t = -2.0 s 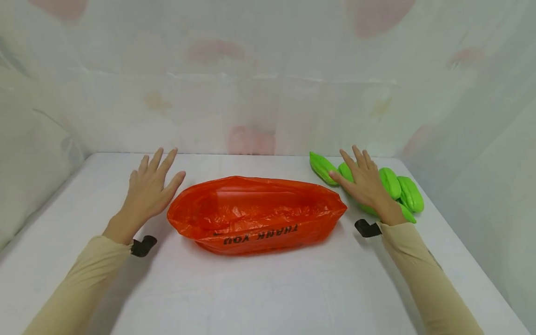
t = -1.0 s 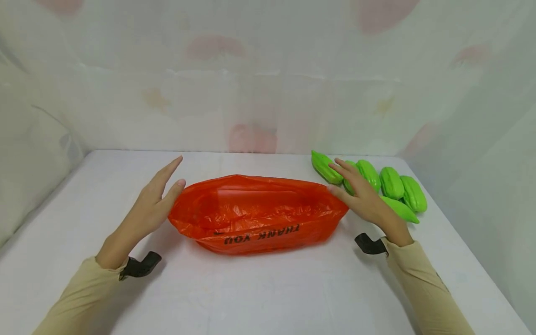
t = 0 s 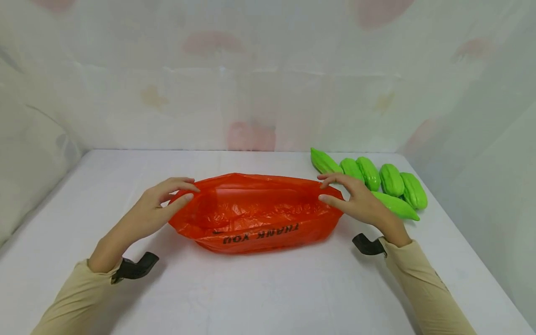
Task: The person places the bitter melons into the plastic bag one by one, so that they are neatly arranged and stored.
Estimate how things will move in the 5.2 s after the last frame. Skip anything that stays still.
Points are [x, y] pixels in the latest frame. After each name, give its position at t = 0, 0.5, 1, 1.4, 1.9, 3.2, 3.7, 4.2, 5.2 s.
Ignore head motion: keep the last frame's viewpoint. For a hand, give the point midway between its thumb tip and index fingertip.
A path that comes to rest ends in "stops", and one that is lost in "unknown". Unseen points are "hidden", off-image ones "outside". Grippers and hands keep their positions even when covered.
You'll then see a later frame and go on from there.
right hand: [315, 195] [311, 198] [306, 198] [305, 202] unknown

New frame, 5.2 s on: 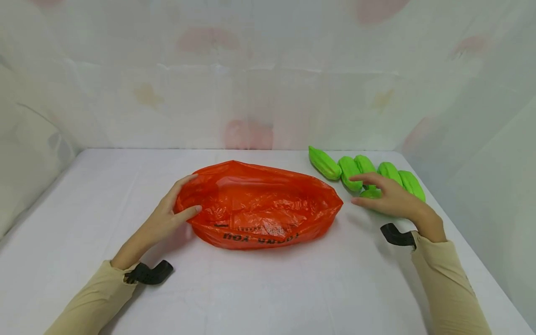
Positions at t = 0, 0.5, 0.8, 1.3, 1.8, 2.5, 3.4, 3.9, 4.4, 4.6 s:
green bitter melon: [388, 204] [388, 204] [388, 204] [386, 203] [385, 203] [382, 205] [379, 204] [372, 199] [367, 193] [363, 191]
right hand: [347, 191] [357, 193] [361, 194] [364, 198] [366, 202] [364, 202] [363, 202] [360, 192] [355, 185] [353, 184]

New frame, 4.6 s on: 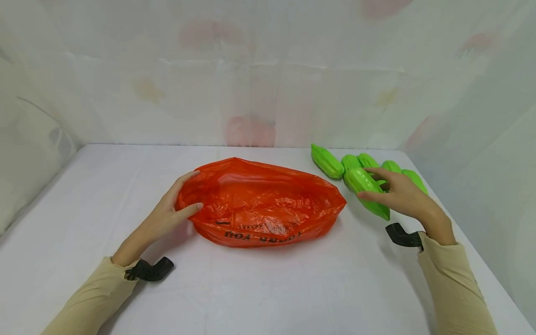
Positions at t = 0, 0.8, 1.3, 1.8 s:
green bitter melon: [367, 191] [356, 183] [348, 177] [335, 175]
right hand: [356, 183] [345, 174] [336, 167] [321, 165]

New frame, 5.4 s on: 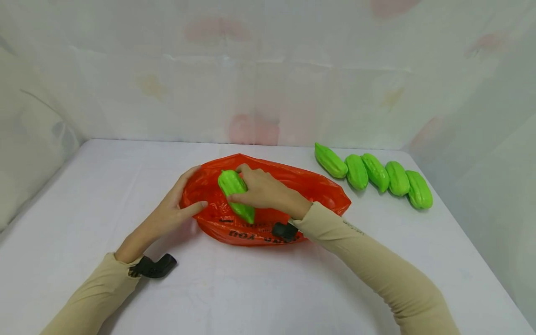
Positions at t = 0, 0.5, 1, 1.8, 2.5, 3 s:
green bitter melon: [236, 195] [233, 198] [223, 201] stops
right hand: [226, 186] [223, 186] [219, 193] [220, 198] [227, 194] [234, 187]

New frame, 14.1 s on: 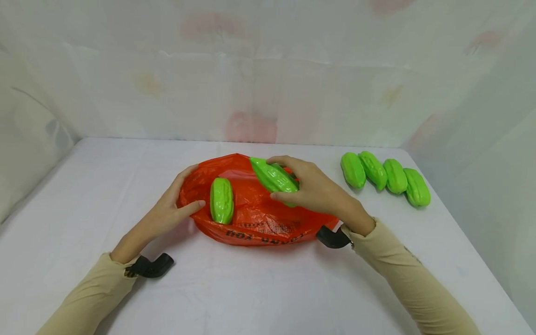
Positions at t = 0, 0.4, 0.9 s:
green bitter melon: [276, 181] [268, 185] [260, 189]
right hand: [263, 180] [255, 184] [246, 186]

